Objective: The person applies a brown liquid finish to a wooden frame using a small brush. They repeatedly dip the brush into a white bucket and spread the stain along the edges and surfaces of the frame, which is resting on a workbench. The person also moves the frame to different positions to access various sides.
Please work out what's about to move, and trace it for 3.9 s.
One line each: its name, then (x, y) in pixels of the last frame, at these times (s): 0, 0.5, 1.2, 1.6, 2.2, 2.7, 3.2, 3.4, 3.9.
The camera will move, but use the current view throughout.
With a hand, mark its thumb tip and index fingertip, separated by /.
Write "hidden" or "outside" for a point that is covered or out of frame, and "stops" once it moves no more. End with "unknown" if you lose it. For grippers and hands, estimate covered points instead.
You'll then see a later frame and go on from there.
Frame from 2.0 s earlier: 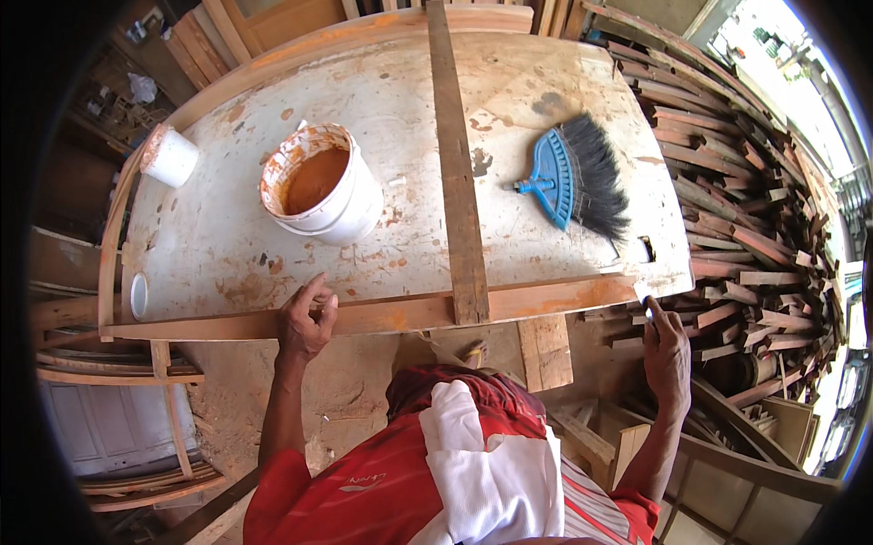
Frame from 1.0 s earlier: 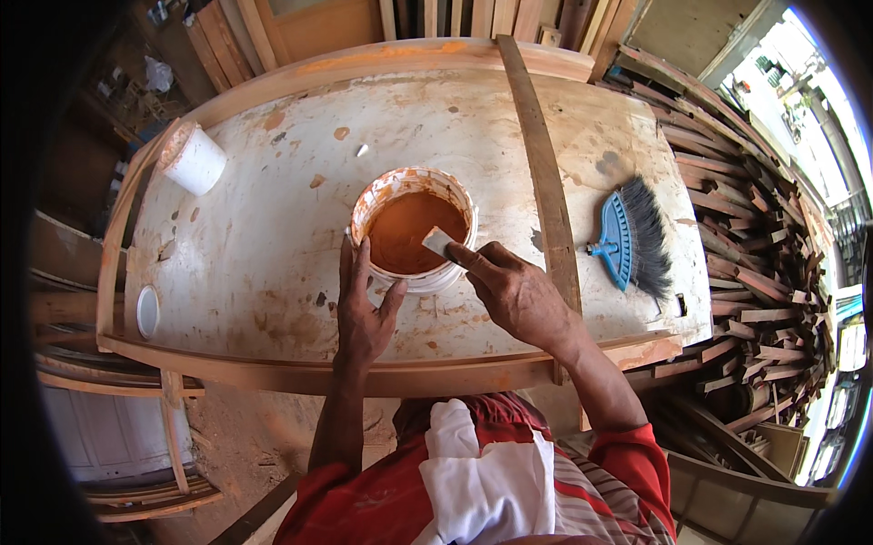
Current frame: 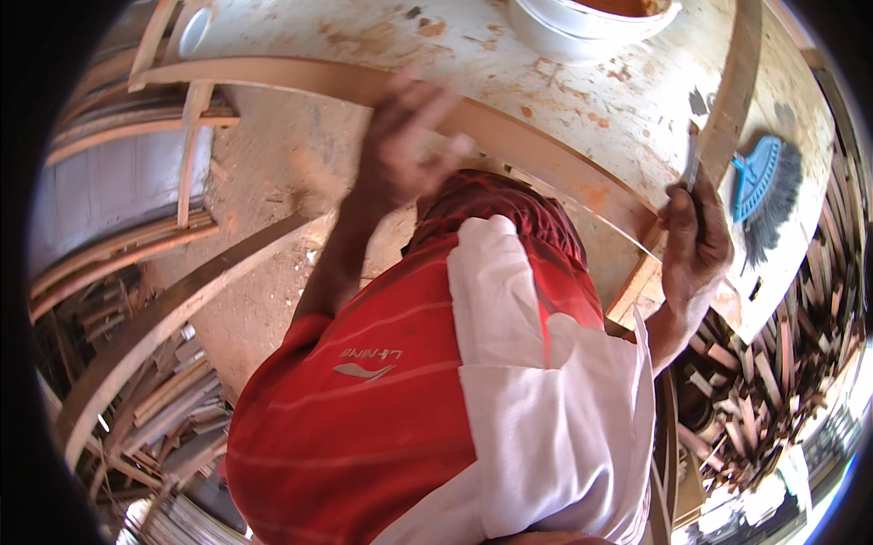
putty knife with wooden handle: (690, 166) (678, 192) hidden hidden (624, 112) (641, 10) outside outside (173, 47)
left hand: (463, 138)/(454, 93) (524, 179)/(530, 147) (300, 66)/(271, 80) (322, 64)/(282, 75) (272, 69)/(260, 74) (290, 69)/(270, 78) (266, 125)/(282, 109) (223, 141)/(230, 129) (187, 148)/(196, 139)
right hand: (681, 196)/(693, 166) (680, 205)/(665, 193) (681, 16)/(663, 23) (655, 1)/(641, 12) (667, 66)/(647, 70) outside outside outside (166, 41)/(171, 36)

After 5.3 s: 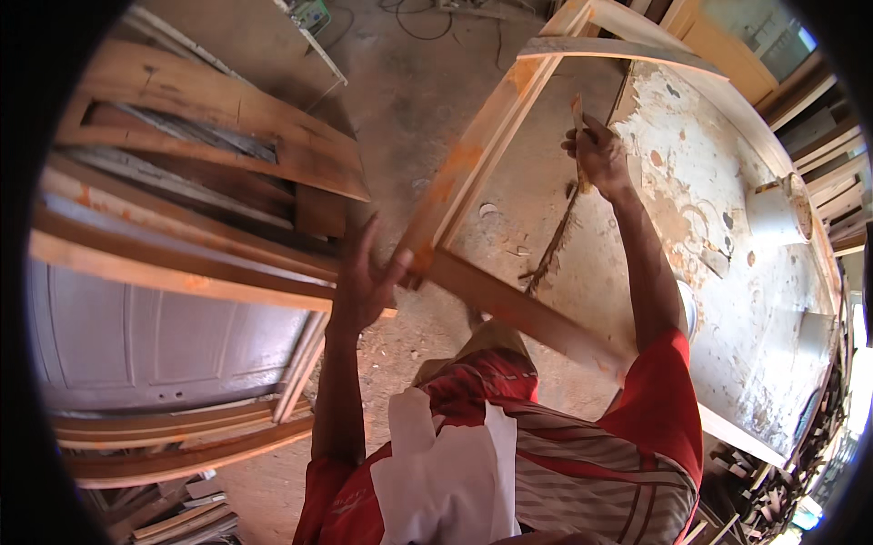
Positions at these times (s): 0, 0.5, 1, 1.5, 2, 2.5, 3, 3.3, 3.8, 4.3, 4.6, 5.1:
putty knife with wooden handle: (580, 136) (561, 99) (551, 89) (553, 87) (556, 102) (552, 176) (608, 328) (590, 472) (589, 419) (514, 437) (497, 268) (528, 81)
left hand: (396, 258)/(372, 223) (440, 249)/(417, 205) (439, 262)/(417, 211) (429, 230)/(414, 208) (397, 217)/(402, 196) (362, 194)/(418, 211) (379, 162)/(419, 192) (433, 141)/(461, 174) (501, 98)/(509, 106) (495, 104)/(503, 117) (443, 101)/(449, 117) (417, 62)/(426, 76)
right hand: (581, 136)/(574, 121) (566, 109)/(554, 87) (574, 94)/(551, 83) (575, 97)/(553, 81) (579, 106)/(557, 105) (586, 209)/(572, 177) (592, 354)/(617, 332) (587, 474)/(614, 468) (590, 428)/(614, 425) (520, 449)/(535, 438) (509, 274)/(517, 255) (528, 77)/(527, 78)

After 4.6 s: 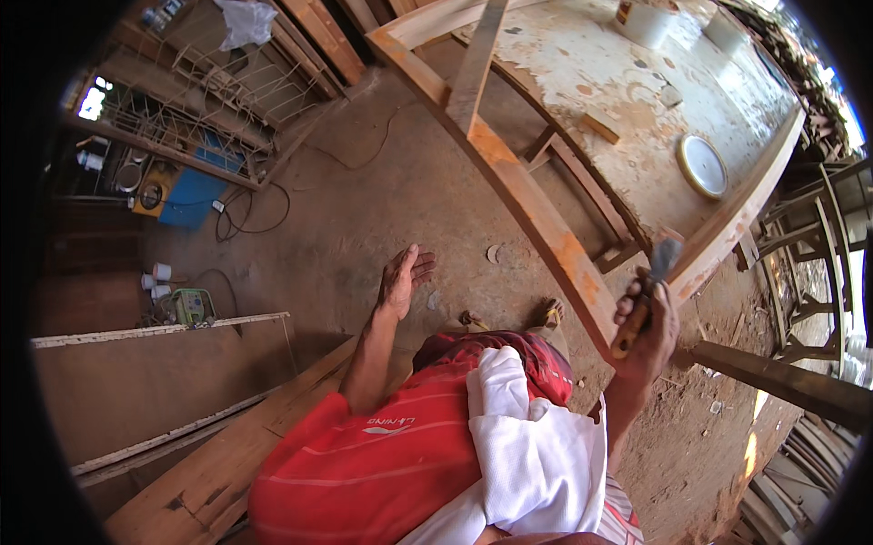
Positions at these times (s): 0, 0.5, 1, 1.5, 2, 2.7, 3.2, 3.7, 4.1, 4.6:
putty knife with wooden handle: (648, 296) (489, 156) (494, 39) (450, 40) (402, 86) (304, 178) (367, 177) (442, 146) (458, 133) (461, 135)
left hand: (409, 245)/(420, 246) (332, 243)/(348, 242) (323, 247)/(328, 254) (321, 175)/(323, 183) (349, 55)/(356, 54) (419, 93)/(468, 78) (427, 76)/(454, 67) (424, 68)/(448, 61) stops
right hand: (661, 289)/(643, 272) (489, 152)/(479, 154) (500, 27)/(500, 24) (447, 37)/(458, 35) (401, 83)/(417, 79) (302, 183)/(319, 186) (366, 181)/(370, 175) (436, 149)/(433, 146) (453, 136)/(455, 133) (456, 139)/(457, 140)

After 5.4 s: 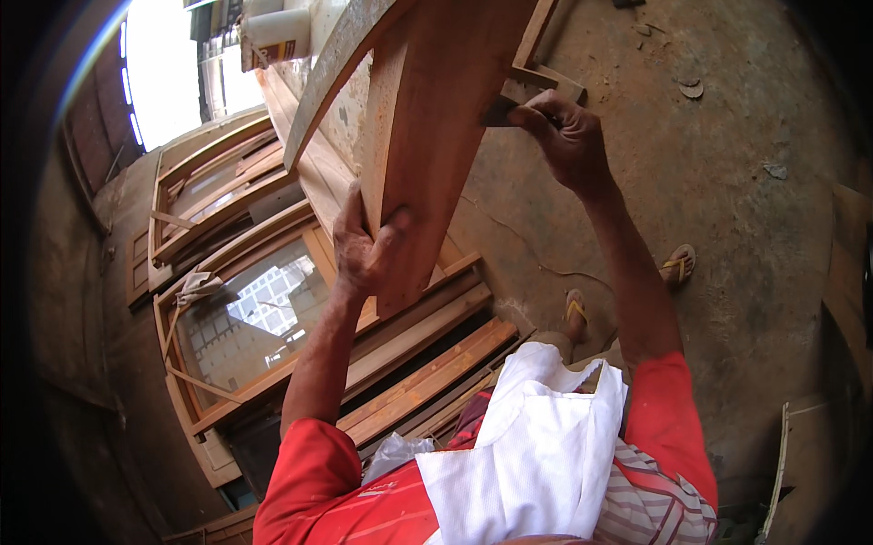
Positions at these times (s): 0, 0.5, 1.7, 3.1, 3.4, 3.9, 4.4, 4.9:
putty knife with wooden handle: (507, 114) (542, 96) (495, 256) (434, 264) (432, 272) (433, 275) (444, 260) (476, 293)
left hand: (401, 215)/(387, 175) (402, 210)/(390, 178) (362, 271)/(377, 248) (347, 181)/(363, 147) (344, 189)/(370, 153) (357, 187)/(380, 154) (360, 187)/(387, 156) (372, 196)/(391, 161)
right hand: (519, 111)/(524, 120) (543, 109)/(547, 126) (492, 267)/(507, 253) (428, 288)/(436, 274) (429, 292)/(434, 278) (429, 295)/(434, 280) (442, 287)/(448, 270) (462, 298)/(482, 278)

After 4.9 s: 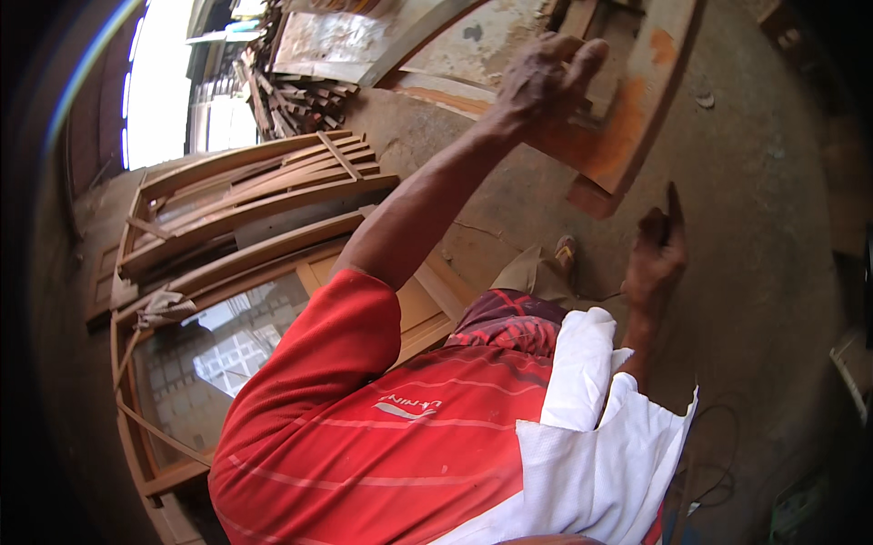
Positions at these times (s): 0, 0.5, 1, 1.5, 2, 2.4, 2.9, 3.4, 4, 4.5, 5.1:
putty knife with wooden handle: (672, 204) (623, 193) (387, 63) outside (287, 11) (274, 10) outside outside outside outside outside
left hand: (600, 51)/(583, 50) (472, 181)/(478, 162) (400, 171)/(413, 165) (416, 198)/(423, 203) (403, 211)/(411, 217) (353, 151)/(362, 153) (344, 152)/(350, 157) (298, 104)/(303, 105) (274, 76)/(273, 73) stops
right hand: (658, 214)/(673, 189) (626, 230)/(651, 186) (390, 86)/(396, 63) outside (283, 10)/(290, 4) (272, 11)/(276, 5) outside outside outside outside outside

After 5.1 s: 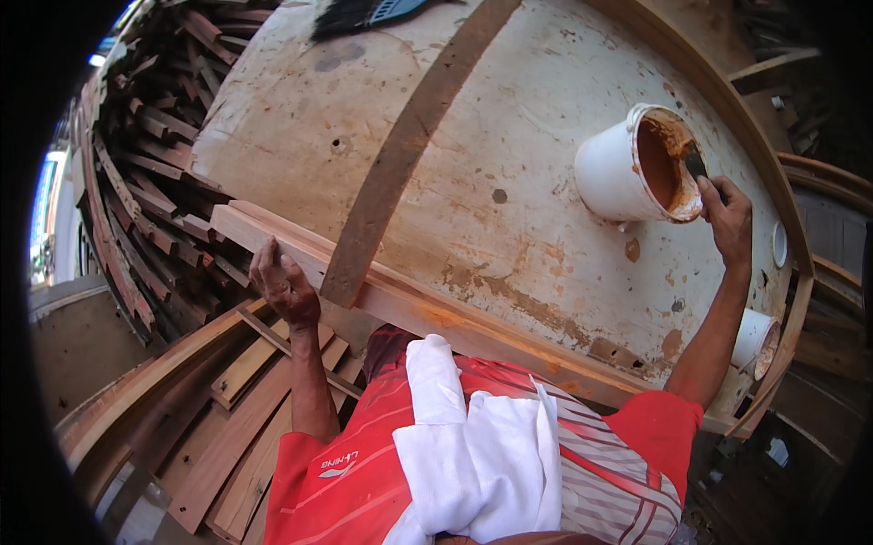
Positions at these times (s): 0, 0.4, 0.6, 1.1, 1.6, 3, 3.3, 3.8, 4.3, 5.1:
putty knife with wooden handle: (697, 168) (687, 253) (657, 281) (333, 332) (330, 299) (231, 245) (233, 253) (327, 303) (310, 280) (327, 304)
left hand: (287, 258)/(272, 239) (252, 250)/(235, 229) (230, 231)/(213, 211) (242, 222)/(254, 197) (247, 237)/(255, 201) stops
right hand: (702, 179)/(700, 194) (692, 263)/(687, 279) (657, 296)/(649, 303) (331, 338)/(350, 309) (319, 318)/(337, 297) (226, 268)/(234, 242) (229, 279)/(242, 256) (317, 313)/(339, 298) (301, 304)/(319, 286) (321, 315)/(341, 310)

